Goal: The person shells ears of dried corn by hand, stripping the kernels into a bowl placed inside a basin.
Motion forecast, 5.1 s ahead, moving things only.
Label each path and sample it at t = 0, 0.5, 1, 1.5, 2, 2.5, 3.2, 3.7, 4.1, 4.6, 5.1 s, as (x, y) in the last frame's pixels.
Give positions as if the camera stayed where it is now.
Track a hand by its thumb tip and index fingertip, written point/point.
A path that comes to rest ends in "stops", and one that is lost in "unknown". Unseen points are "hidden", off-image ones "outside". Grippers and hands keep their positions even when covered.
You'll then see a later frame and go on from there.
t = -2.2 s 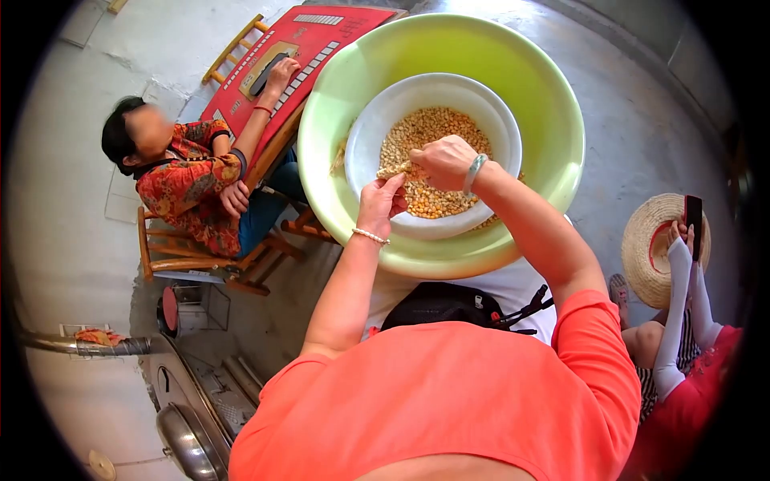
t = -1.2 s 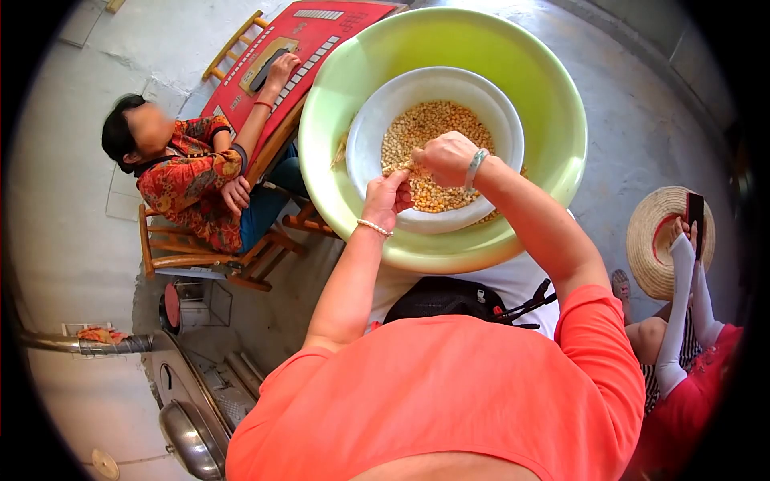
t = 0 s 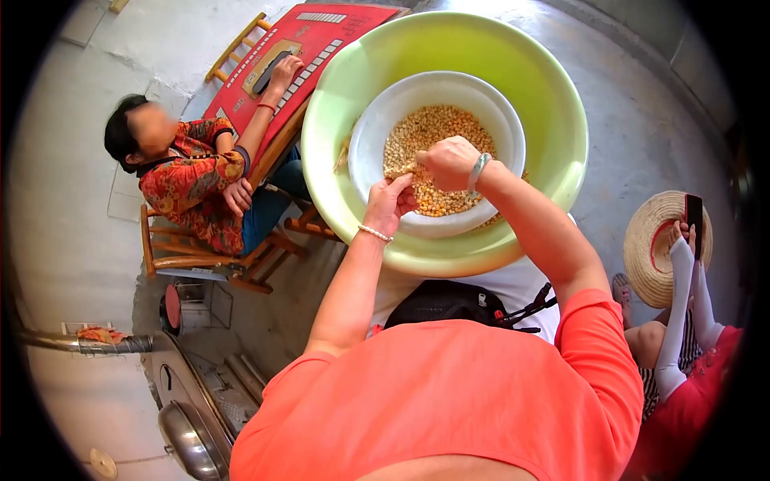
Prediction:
left hand: (408, 176)/(409, 183) (404, 177)/(408, 179) (406, 178)/(407, 181) (406, 174)/(409, 182) (406, 172)/(409, 179) (418, 173)/(420, 173) (414, 161)/(418, 166) (416, 165)/(418, 170) (412, 165)/(414, 169) (411, 163)/(416, 175) (411, 165)/(410, 172)

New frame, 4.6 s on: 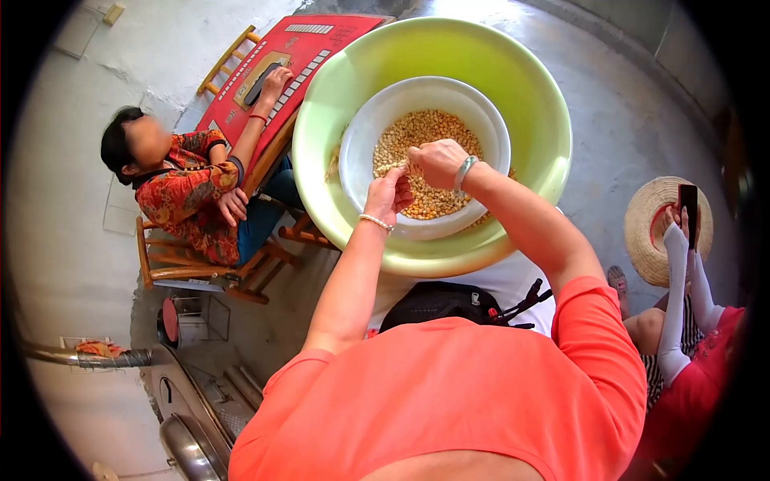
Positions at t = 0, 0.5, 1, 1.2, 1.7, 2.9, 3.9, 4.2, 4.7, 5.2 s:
partly shelled ear of dried corn: (399, 166) (403, 164) (403, 162) (399, 163) (402, 168) (423, 169) stops
left hand: (400, 167)/(405, 177) (400, 168)/(399, 175) (398, 162)/(403, 174) (398, 165)/(403, 174) (402, 170)/(393, 158) (419, 173)/(419, 168) (420, 175)/(415, 163) (415, 178)/(413, 173) (421, 180)/(418, 179) (417, 170)/(416, 170)
right hand: (427, 166)/(422, 161) (427, 169)/(421, 163) (431, 169)/(425, 162) (429, 170)/(423, 163) (431, 175)/(426, 168) (447, 182)/(442, 172) (446, 172)/(441, 165) (445, 175)/(439, 170) (447, 178)/(442, 176) (445, 183)/(448, 174)

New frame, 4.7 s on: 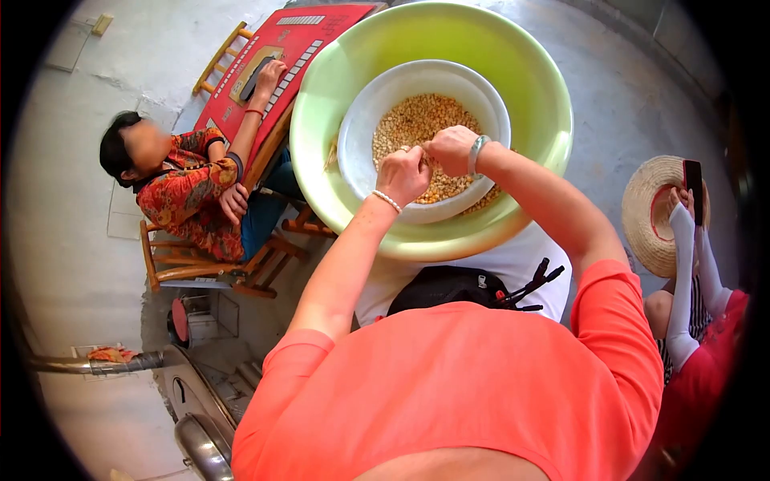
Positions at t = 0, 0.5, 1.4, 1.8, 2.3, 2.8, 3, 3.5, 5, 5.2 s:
partly shelled ear of dried corn: (422, 153) (424, 153) (401, 145) (404, 151) stops
left hand: (421, 163)/(418, 162) (416, 153)/(416, 154) (396, 148)/(397, 146) (400, 155)/(404, 160) (404, 155)/(410, 169) (405, 148)/(407, 165) (406, 149)/(408, 165) (408, 159)/(415, 164) (396, 149)/(405, 166) (400, 148)/(404, 164)
right hand: (447, 160)/(442, 159) (446, 165)/(448, 156) (415, 168)/(413, 139) (418, 168)/(416, 147) (429, 162)/(424, 153) (430, 163)/(421, 149) (431, 163)/(421, 149) (430, 162)/(426, 149) stops

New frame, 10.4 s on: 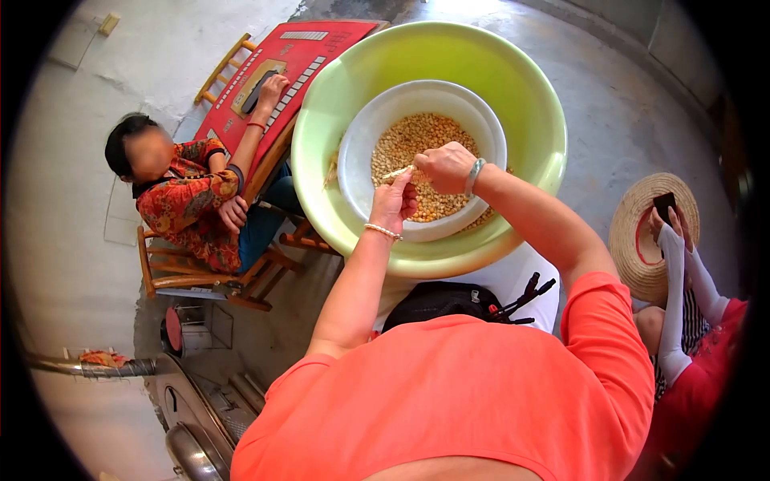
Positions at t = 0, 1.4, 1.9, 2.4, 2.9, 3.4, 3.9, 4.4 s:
partly shelled ear of dried corn: (405, 172) (407, 175) (410, 174) (411, 166) (436, 124) (414, 151) (409, 172) (406, 184)
left hand: (407, 169)/(409, 186) (411, 173)/(413, 185) (408, 181)/(415, 186) (407, 176)/(412, 178) (355, 165)/(387, 163) (392, 158)/(404, 173) (400, 167)/(403, 180) (390, 178)/(396, 188)
right hand: (433, 174)/(429, 168) (438, 178)/(432, 172) (438, 180)/(433, 174) (438, 172)/(435, 165) (440, 139)/(445, 142) (436, 159)/(433, 148) (434, 183)/(435, 179) (427, 196)/(424, 189)

